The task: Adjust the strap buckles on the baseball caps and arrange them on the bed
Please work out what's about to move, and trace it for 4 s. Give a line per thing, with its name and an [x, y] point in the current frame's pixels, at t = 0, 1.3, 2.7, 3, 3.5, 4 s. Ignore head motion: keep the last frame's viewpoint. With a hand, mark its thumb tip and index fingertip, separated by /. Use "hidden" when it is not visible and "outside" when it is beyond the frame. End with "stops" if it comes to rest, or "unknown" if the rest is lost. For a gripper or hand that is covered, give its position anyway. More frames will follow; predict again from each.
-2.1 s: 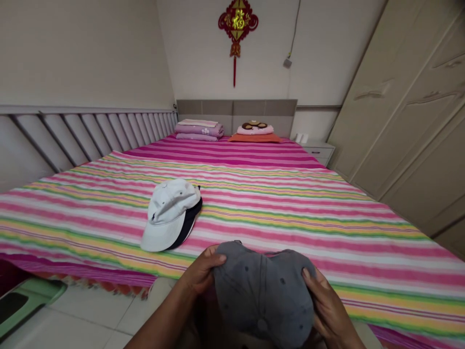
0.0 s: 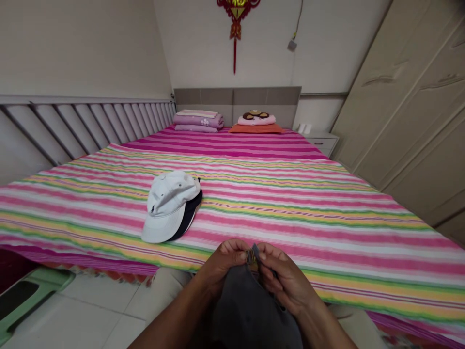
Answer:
gray baseball cap with Always lettering: [253, 312] [252, 314] [253, 311] [253, 313] [259, 306] [253, 296]
left hand: [248, 256]/[249, 251] [248, 256]/[248, 254] [255, 270]/[259, 264] [256, 270]/[262, 270] [263, 262]/[267, 260] [261, 260]/[261, 262]
right hand: [259, 250]/[259, 258] [257, 260]/[255, 262] [263, 253]/[263, 256] [264, 250]/[264, 257] [276, 246]/[272, 255] [266, 245]/[264, 253]

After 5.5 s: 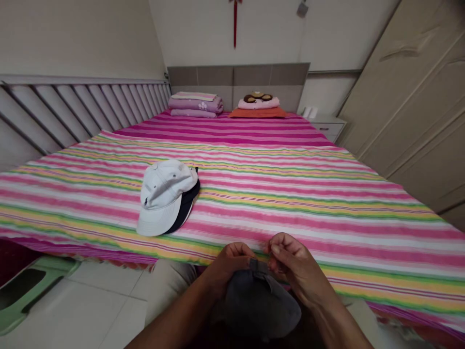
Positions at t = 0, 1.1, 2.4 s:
left hand: [255, 262]/[252, 261] [249, 259]/[245, 260] [260, 265]/[256, 273]
right hand: [269, 250]/[269, 251] [259, 266]/[254, 255] [266, 256]/[271, 268]

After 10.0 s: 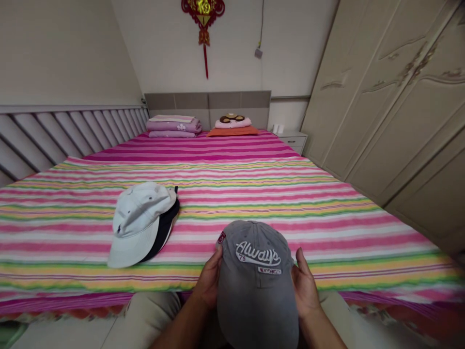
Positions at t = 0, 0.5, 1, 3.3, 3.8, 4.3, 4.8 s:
gray baseball cap with Always lettering: [256, 271] [262, 264] [282, 220] hidden [336, 221] stops
white baseball cap: [138, 220] [138, 220] [138, 220] [138, 220] [138, 220] [138, 220] [141, 195]
left hand: [226, 245]/[245, 244] [224, 233]/[252, 233] [240, 225]/[254, 221] [231, 274]/[240, 274] [177, 256]/[180, 253] [128, 261]/[124, 264] [134, 236]/[126, 227]
right hand: [293, 245]/[273, 243] [305, 283]/[284, 275] [326, 232]/[320, 219] unknown

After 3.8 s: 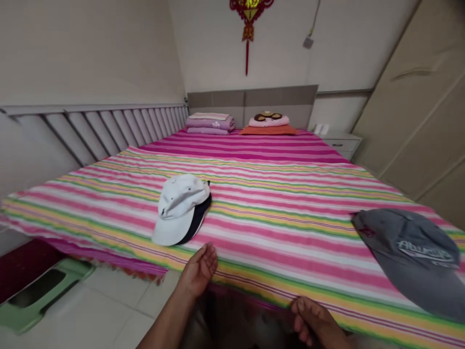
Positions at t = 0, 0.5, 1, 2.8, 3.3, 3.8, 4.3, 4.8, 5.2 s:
white baseball cap: [179, 207] [179, 207] [183, 184] [273, 283] [273, 282] [280, 273] [286, 311] [291, 318] [287, 327]
left hand: [208, 246]/[210, 244] [167, 240]/[165, 242] [176, 220]/[170, 210] [230, 266]/[251, 260] [230, 233]/[256, 241] [234, 233]/[247, 233] [234, 263]/[245, 258] [256, 255]/[262, 245] [262, 260]/[267, 239]
right hand: [296, 299]/[294, 312] [273, 302]/[275, 316] [273, 308]/[275, 321] [319, 252]/[290, 250] [321, 261]/[300, 259] [333, 257]/[317, 252] [343, 301]/[320, 278] [362, 313]/[325, 288] [346, 281]/[329, 294]

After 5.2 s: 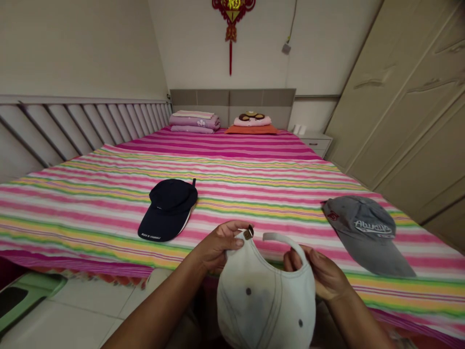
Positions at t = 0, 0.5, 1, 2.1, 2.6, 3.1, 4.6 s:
white baseball cap: [266, 299] [264, 301] [265, 305] [270, 312] [269, 311] [270, 314] [266, 311]
left hand: [243, 244]/[248, 226] [248, 245]/[249, 232] [256, 257]/[253, 238] [261, 258]/[262, 237] [264, 259]/[265, 237] [266, 266]/[271, 244] [264, 263]/[265, 241]
right hand: [310, 252]/[298, 265] [296, 246]/[285, 245] [295, 247]/[292, 253] [285, 246]/[294, 260] [278, 244]/[286, 258] [273, 250]/[287, 261] [268, 248]/[275, 259]

